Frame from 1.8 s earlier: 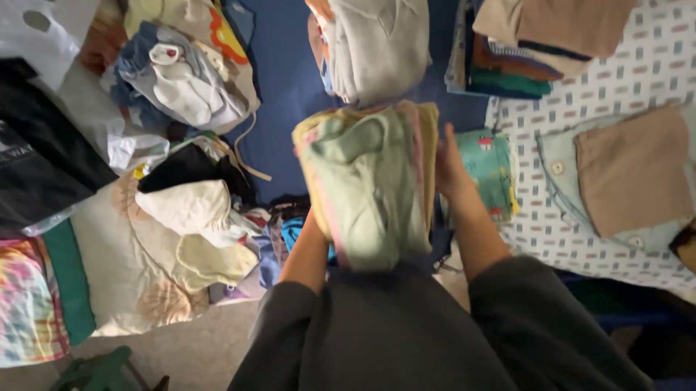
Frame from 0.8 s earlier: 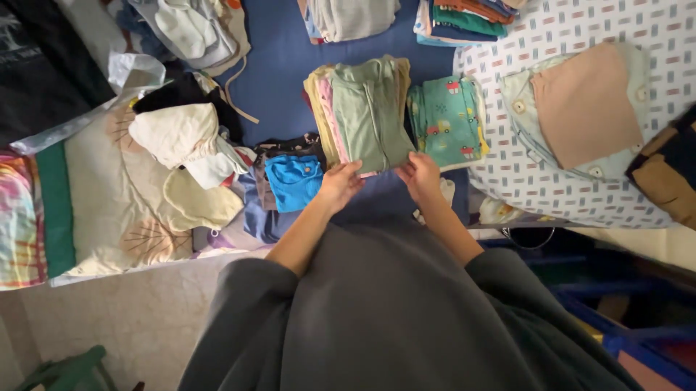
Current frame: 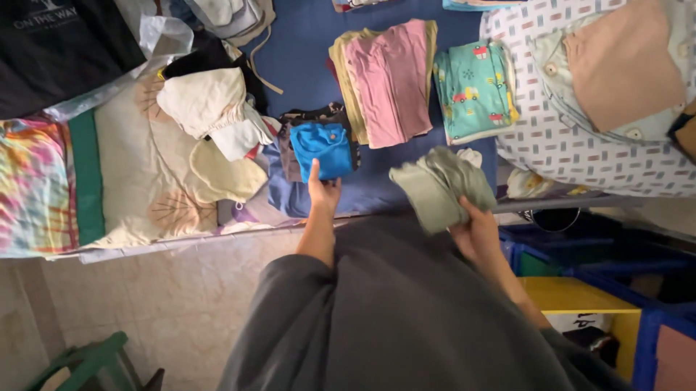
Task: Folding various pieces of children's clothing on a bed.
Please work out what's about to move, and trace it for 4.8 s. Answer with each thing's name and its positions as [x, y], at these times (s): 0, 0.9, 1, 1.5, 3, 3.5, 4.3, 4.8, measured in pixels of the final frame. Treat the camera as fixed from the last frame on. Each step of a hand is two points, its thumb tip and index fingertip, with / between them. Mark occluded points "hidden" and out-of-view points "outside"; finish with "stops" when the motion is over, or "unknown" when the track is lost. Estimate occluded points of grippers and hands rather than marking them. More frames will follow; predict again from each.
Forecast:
sage green baby onesie: [440, 190] [334, 176] [295, 150] [295, 150] [284, 142] stops
khaki zip-up baby onesie: [347, 85] [347, 85] [347, 85] [347, 85] [347, 85] [347, 85] [351, 109] [361, 82]
pink baby onesies: [391, 83] [391, 83] [391, 83] [391, 83] [391, 83] [391, 83] [359, 55] [367, 13]
folded bright blue and dark clothes stack: [320, 147] [265, 40] stops
left hand: [318, 161]/[324, 160] [243, 122]/[288, 122] [238, 164]/[290, 158] [292, 189]/[279, 185] [291, 164]/[271, 149] [336, 172]/[317, 147] [350, 128]/[350, 136] [361, 108]/[362, 109]
right hand: [462, 197]/[460, 180] [339, 181]/[342, 165] [311, 161]/[310, 144] [323, 178]/[328, 178] [287, 137]/[293, 114] [356, 139]/[357, 107] [389, 102]/[388, 90] outside

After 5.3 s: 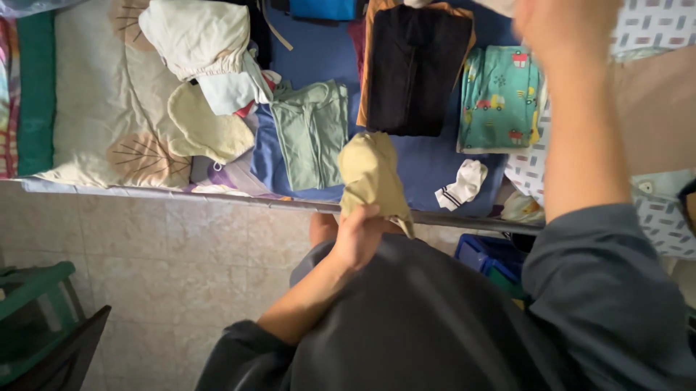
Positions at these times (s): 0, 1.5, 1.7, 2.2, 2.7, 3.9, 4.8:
khaki zip-up baby onesie: [372, 182] [320, 139] [313, 132] [309, 137] [317, 145] [310, 133] [319, 122]
pink baby onesies: [468, 4] [408, 65] stops
left hand: [374, 209]/[380, 183] [302, 185]/[297, 186] [296, 154]/[272, 143] [311, 156]/[306, 141] [299, 171]/[294, 177] [311, 150]/[280, 107] [316, 155]/[316, 145]
right hand: [521, 4]/outside [350, 165]/[353, 161] [347, 158]/[361, 140] [324, 127]/[307, 126] [279, 119]/[285, 99] [319, 122]/[341, 87] [359, 171]/[363, 170]

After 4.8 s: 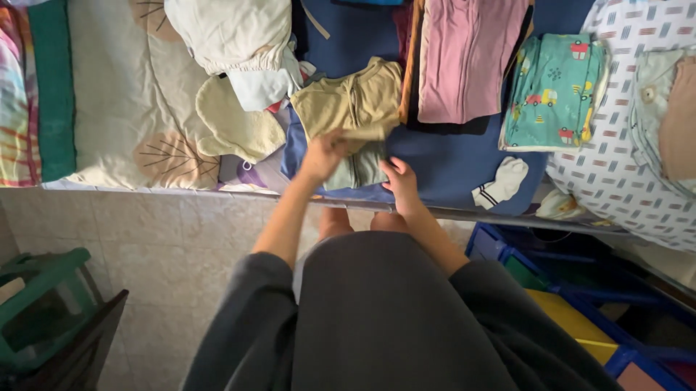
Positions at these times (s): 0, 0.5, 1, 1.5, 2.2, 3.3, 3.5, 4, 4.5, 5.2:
khaki zip-up baby onesie: [350, 106] [347, 120] [348, 126] [348, 127] [348, 98] [383, 134] [386, 128] [382, 151] [371, 161] [368, 157]
left hand: [347, 144]/[346, 132] [365, 174]/[368, 156] [337, 150]/[310, 143] [340, 189]/[340, 197] [308, 170]/[311, 168] [309, 135]/[321, 118] [293, 167]/[292, 146] [289, 197]/[287, 192] [285, 199]/[283, 189] [284, 186]/[274, 174]
right hand: [388, 158]/[389, 156] [379, 166]/[386, 162] [395, 139]/[403, 141] [385, 145]/[381, 151] [394, 128]/[391, 127] [457, 154]/[477, 131] [482, 187]/[491, 169] [458, 202]/[457, 204] [430, 215]/[437, 197] [449, 206]/[450, 199]

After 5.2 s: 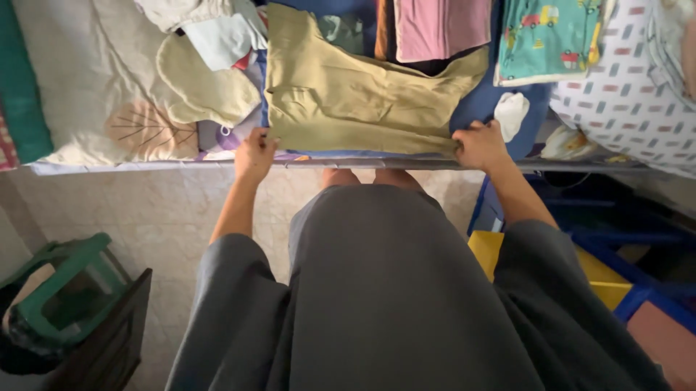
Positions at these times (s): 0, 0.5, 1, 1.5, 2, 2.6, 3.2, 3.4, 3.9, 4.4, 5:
khaki zip-up baby onesie: [364, 103] [366, 103] [364, 106] [368, 109] [371, 106] [378, 100] [372, 111] [378, 123] [372, 121] [377, 121] [372, 116]
left hand: [279, 143]/[267, 131] [274, 138]/[266, 133] [272, 128]/[260, 138] [360, 142]/[299, 120] [330, 132]/[260, 117] [302, 60]/[305, 36] [286, 86]/[288, 81] [290, 130]/[294, 124] [285, 93]/[273, 78] [318, 87]/[319, 76] [422, 140]/[428, 102]
right hand: [457, 150]/[457, 142] [471, 136]/[483, 139] [468, 137]/[467, 141] [419, 164]/[450, 135] [470, 142]/[494, 139] [473, 83]/[492, 50] [475, 111]/[481, 103] [474, 121]/[475, 123] [473, 104]/[477, 107] [486, 92]/[490, 101] [473, 116]/[487, 119]

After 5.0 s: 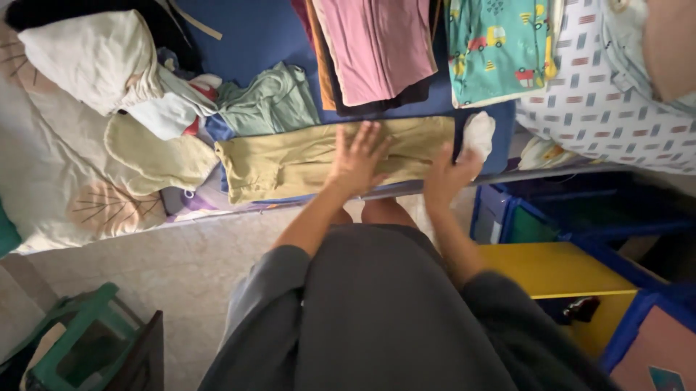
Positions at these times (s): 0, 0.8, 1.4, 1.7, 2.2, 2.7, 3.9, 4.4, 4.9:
khaki zip-up baby onesie: [335, 157] [323, 167] [276, 170] [286, 171] [274, 175] [232, 234] [263, 134] [255, 140] [255, 140]
left hand: [390, 173]/[390, 134] [433, 130]/[429, 122] [253, 177]/[288, 149] [192, 181]/[229, 150] [233, 204]/[221, 194] [169, 235]/[221, 201] [272, 197]/[257, 192] [286, 152]/[236, 118] [264, 133]/[205, 114]
right hand: [438, 142]/[453, 142] [441, 158]/[434, 150] [282, 214]/[293, 198] [245, 223]/[237, 180] [310, 175]/[322, 159] [248, 283]/[235, 285] [312, 176]/[322, 172] [255, 152]/[258, 102] [288, 150]/[286, 111]

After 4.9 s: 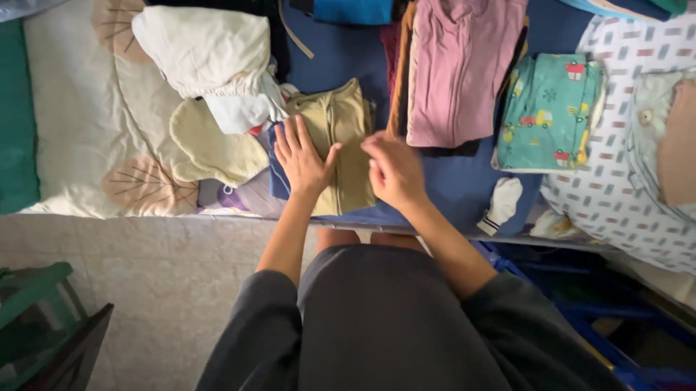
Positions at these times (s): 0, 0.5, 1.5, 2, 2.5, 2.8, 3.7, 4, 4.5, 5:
pink baby onesies: [461, 70] [473, 72] [468, 84] [455, 201] [439, 264] stops
black baby onesie: [448, 150] [426, 122] [426, 139] [401, 228] hidden hidden hidden hidden [381, 236] [381, 236]
orange zip-up baby onesie: [401, 76] [401, 76] [401, 76] [401, 76] [469, 97] [470, 115] [510, 224] [482, 217] [407, 200] [405, 208]
left hand: [344, 148]/[298, 117] [415, 169]/[402, 146] [408, 87]/[435, 80] [417, 173]/[430, 181] [408, 141]/[402, 150] [417, 146]/[416, 150] [427, 167]/[474, 157] [363, 180]/[410, 144] [312, 213]/[287, 190] [322, 202]/[317, 192]
right hand: [364, 169]/[374, 135] [436, 150]/[449, 110] [454, 165]/[466, 138] [424, 257]/[417, 237] [400, 247]/[408, 230] [456, 193]/[431, 182] [464, 227]/[494, 219] [511, 219]/[532, 188] [461, 225]/[475, 214] [462, 206]/[479, 184]

